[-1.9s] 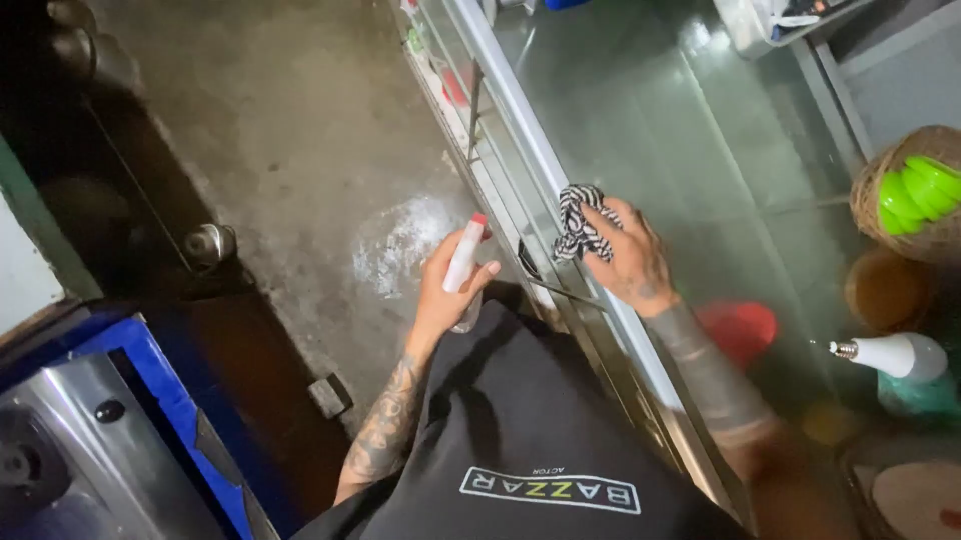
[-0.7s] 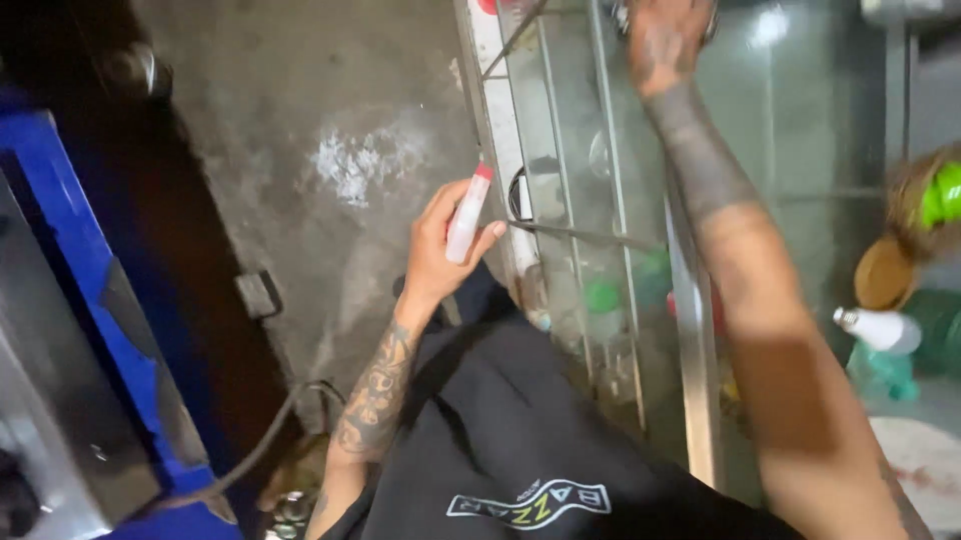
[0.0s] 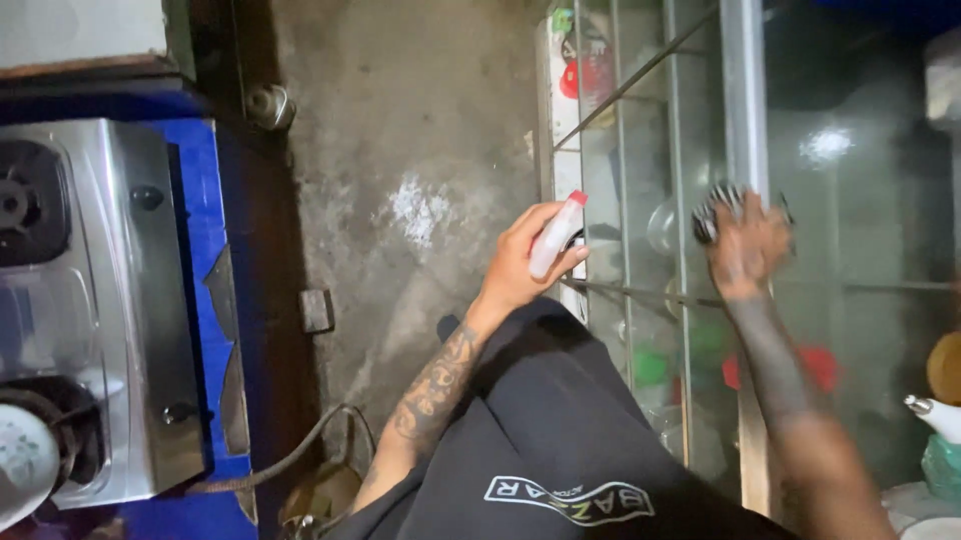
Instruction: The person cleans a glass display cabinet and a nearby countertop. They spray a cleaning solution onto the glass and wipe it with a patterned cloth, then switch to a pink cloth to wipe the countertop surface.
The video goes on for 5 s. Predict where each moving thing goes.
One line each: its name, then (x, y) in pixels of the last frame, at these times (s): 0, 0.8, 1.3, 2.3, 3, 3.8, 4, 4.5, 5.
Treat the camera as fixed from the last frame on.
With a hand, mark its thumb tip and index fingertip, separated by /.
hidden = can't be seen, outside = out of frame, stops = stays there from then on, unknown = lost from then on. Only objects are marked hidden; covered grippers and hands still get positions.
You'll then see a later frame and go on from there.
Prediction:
white spray bottle with red nozzle: (554, 240) (564, 266) (611, 256) (770, 181) (816, 117) (820, 133) (797, 135) (731, 97) (715, 106)
black-and-white patterned cloth: (721, 213) (733, 364) (747, 169) (776, 179) (927, 169) (848, 90) (839, 60) (792, 60) (751, 70)
left hand: (584, 251)/(570, 207) (596, 282)/(585, 236) (640, 277)/(641, 237) (794, 212)/(803, 173) (832, 149)/(853, 113) (827, 167)/(858, 127) (807, 169)/(838, 128) (753, 123)/(766, 80) (738, 129)/(744, 88)
right hand: (719, 220)/(722, 208) (721, 405)/(732, 363) (738, 189)/(766, 163) (762, 207)/(785, 180) (918, 183)/(946, 168) (824, 105)/(867, 96) (832, 72)/(860, 70) (784, 93)/(800, 63) (749, 92)/(765, 60)

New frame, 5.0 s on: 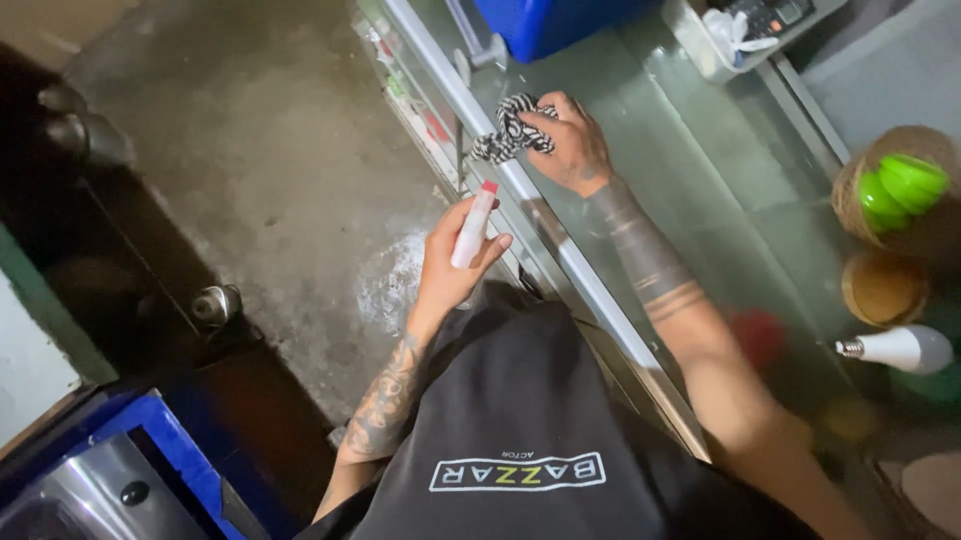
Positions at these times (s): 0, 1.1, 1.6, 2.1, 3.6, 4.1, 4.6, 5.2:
white spray bottle with red nozzle: (473, 229) (405, 221) (403, 228) (462, 221) (454, 271) (490, 208) (536, 182) (586, 245)
black-and-white patterned cloth: (517, 129) (494, 175) (507, 163) (560, 190) hidden (720, 162) (725, 239) (731, 329)
left hand: (505, 236)/(489, 197) (446, 220)/(420, 181) (442, 225)/(420, 192) (498, 229)/(488, 193) (496, 276)/(471, 239) (529, 224)/(513, 176) (569, 211)/(569, 158) (593, 272)/(594, 249)
right hand: (528, 147)/(522, 114) (516, 191)/(488, 171) (523, 180)/(508, 155) (577, 212)/(567, 186) unknown

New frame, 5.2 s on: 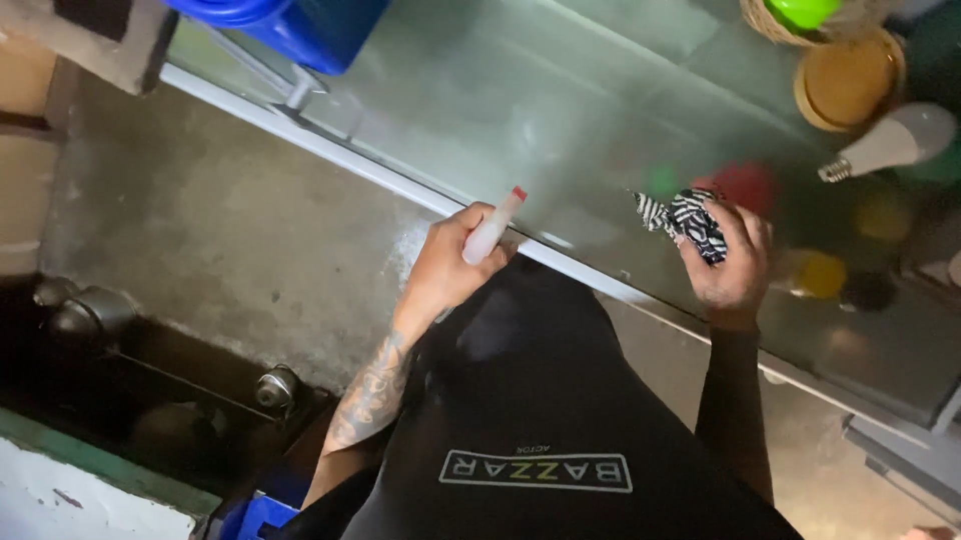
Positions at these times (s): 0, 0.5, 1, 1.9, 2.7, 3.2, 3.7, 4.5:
white spray bottle with red nozzle: (493, 229) (578, 306) (580, 327) (538, 413) (531, 442) (599, 429) (641, 412) (631, 449)
black-and-white patterned cloth: (688, 220) (743, 302) (816, 334) (891, 350) (739, 227) (759, 272) (919, 366) (819, 172)
left hand: (512, 252)/(503, 228) (588, 333)/(585, 298) (604, 346)/(603, 308) (569, 427)/(565, 390) (567, 446)/(556, 407) (633, 436)/(625, 401) (680, 418)/(662, 381) (672, 450)/(654, 413)
right hand: (682, 237)/(705, 204) (739, 317)/(765, 290) (795, 338)/(828, 326) (866, 344)/(916, 346) (730, 229)/(758, 210) (745, 272)/(758, 270) (892, 378)/(933, 366) (824, 190)/(856, 159)

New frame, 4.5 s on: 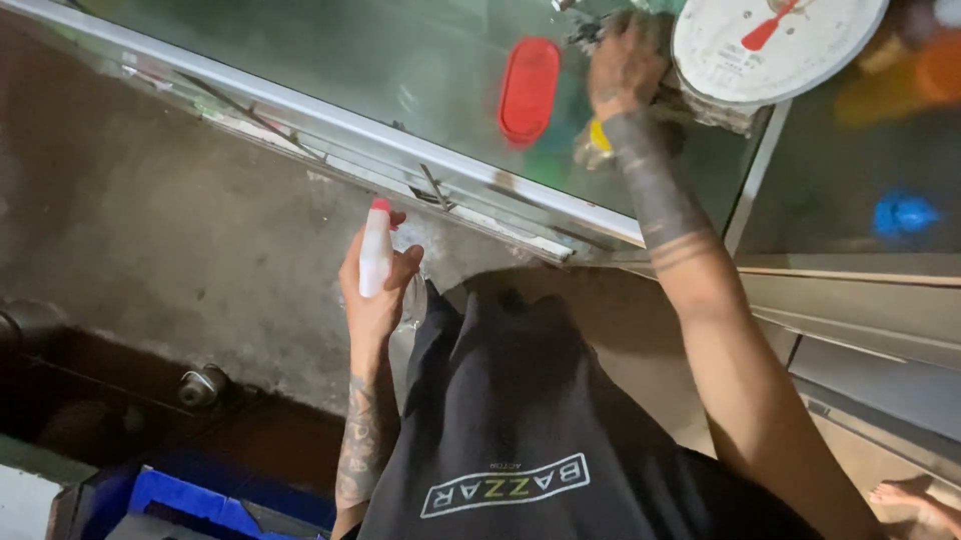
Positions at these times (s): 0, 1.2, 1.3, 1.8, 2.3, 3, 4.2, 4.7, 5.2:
white spray bottle with red nozzle: (375, 252) (141, 133) (131, 134) (122, 79) (112, 40) (38, 23) (59, 199) (126, 274) (211, 315)
black-and-white patterned cloth: (596, 31) outside outside outside outside outside (147, 28) (428, 115) (257, 90)
left hand: (415, 249)/(402, 220) (179, 135)/(171, 106) (170, 135)/(160, 104) (161, 81)/(150, 50) (149, 41)/(139, 6) (74, 23)/outside (90, 185)/(78, 167) (154, 269)/(139, 241) (244, 309)/(218, 282)
right hand: (605, 49)/(622, 12) outside outside outside outside outside (175, 32)/(127, 11) (447, 127)/(417, 102) (292, 89)/(248, 69)

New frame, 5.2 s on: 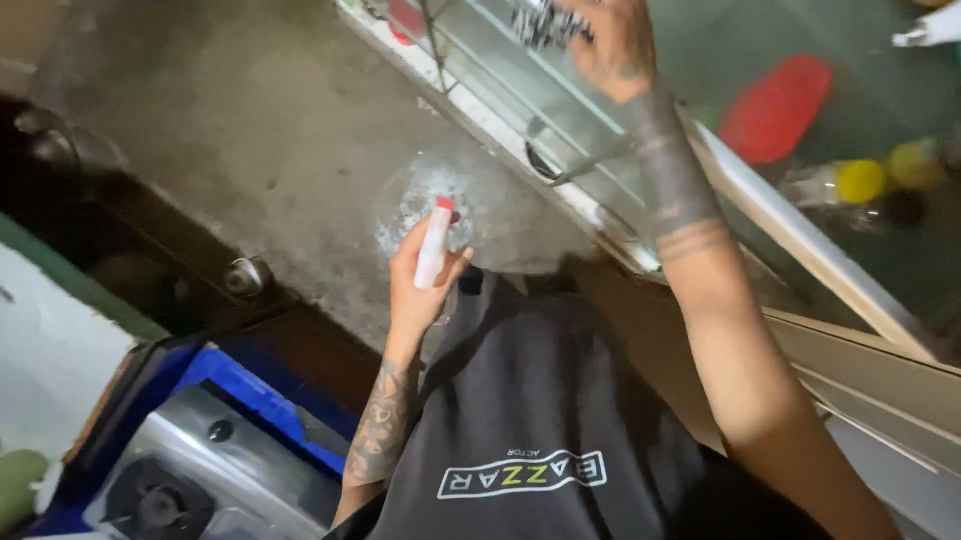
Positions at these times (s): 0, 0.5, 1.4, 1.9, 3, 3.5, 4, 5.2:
white spray bottle with red nozzle: (434, 247) (590, 283) (671, 285) (681, 291) (619, 302) (627, 300) (624, 295) (464, 90)
black-and-white patterned cloth: (547, 21) (848, 238) (920, 309) (753, 191) outside (864, 145) hidden outside
left hand: (469, 251)/(451, 215) (625, 284)/(614, 250) (704, 296)/(695, 260) (715, 302)/(706, 272) (653, 308)/(645, 276) (658, 308)/(650, 276) (660, 299)/(649, 265) (508, 94)/(495, 47)
right hand: (579, 33)/outside (862, 257)/(861, 223) (928, 336)/(936, 302) (755, 214)/(761, 178) outside (865, 176)/(893, 129) (890, 80)/(874, 92) outside

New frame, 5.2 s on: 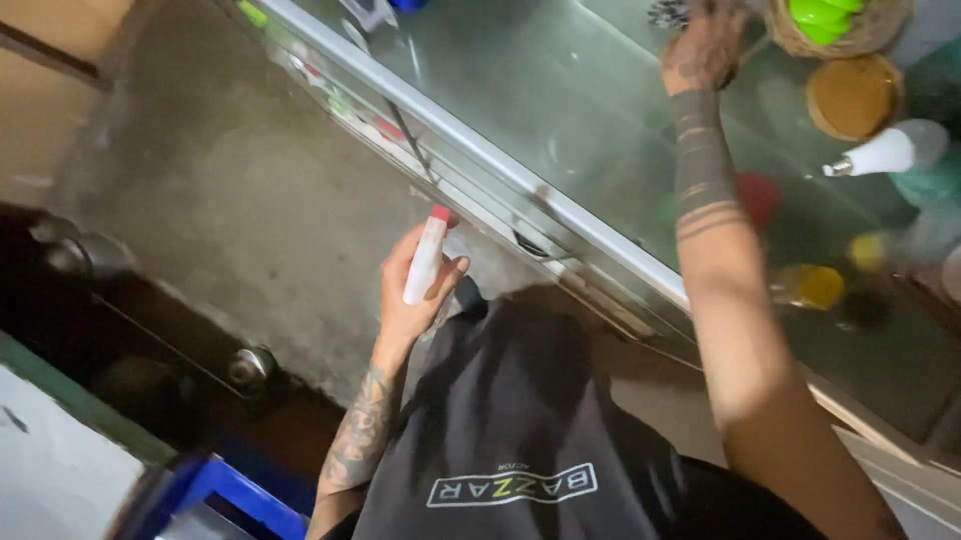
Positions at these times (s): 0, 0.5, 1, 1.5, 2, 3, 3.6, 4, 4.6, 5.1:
white spray bottle with red nozzle: (426, 260) (420, 178) (461, 124) (471, 115) (436, 121) (374, 163) (383, 233) (448, 372) (503, 416) (686, 432)
black-and-white patterned cloth: (673, 13) outside outside outside outside (424, 53) (500, 154) (525, 186) (629, 224) (893, 386)
left hand: (465, 258)/(451, 222) (459, 183)/(449, 140) (494, 128)/(489, 86) (509, 120)/(503, 80) (470, 126)/(466, 85) (407, 154)/(392, 125) (422, 219)/(396, 189) (479, 363)/(464, 338) (534, 409)/(518, 381) (720, 435)/(710, 401)

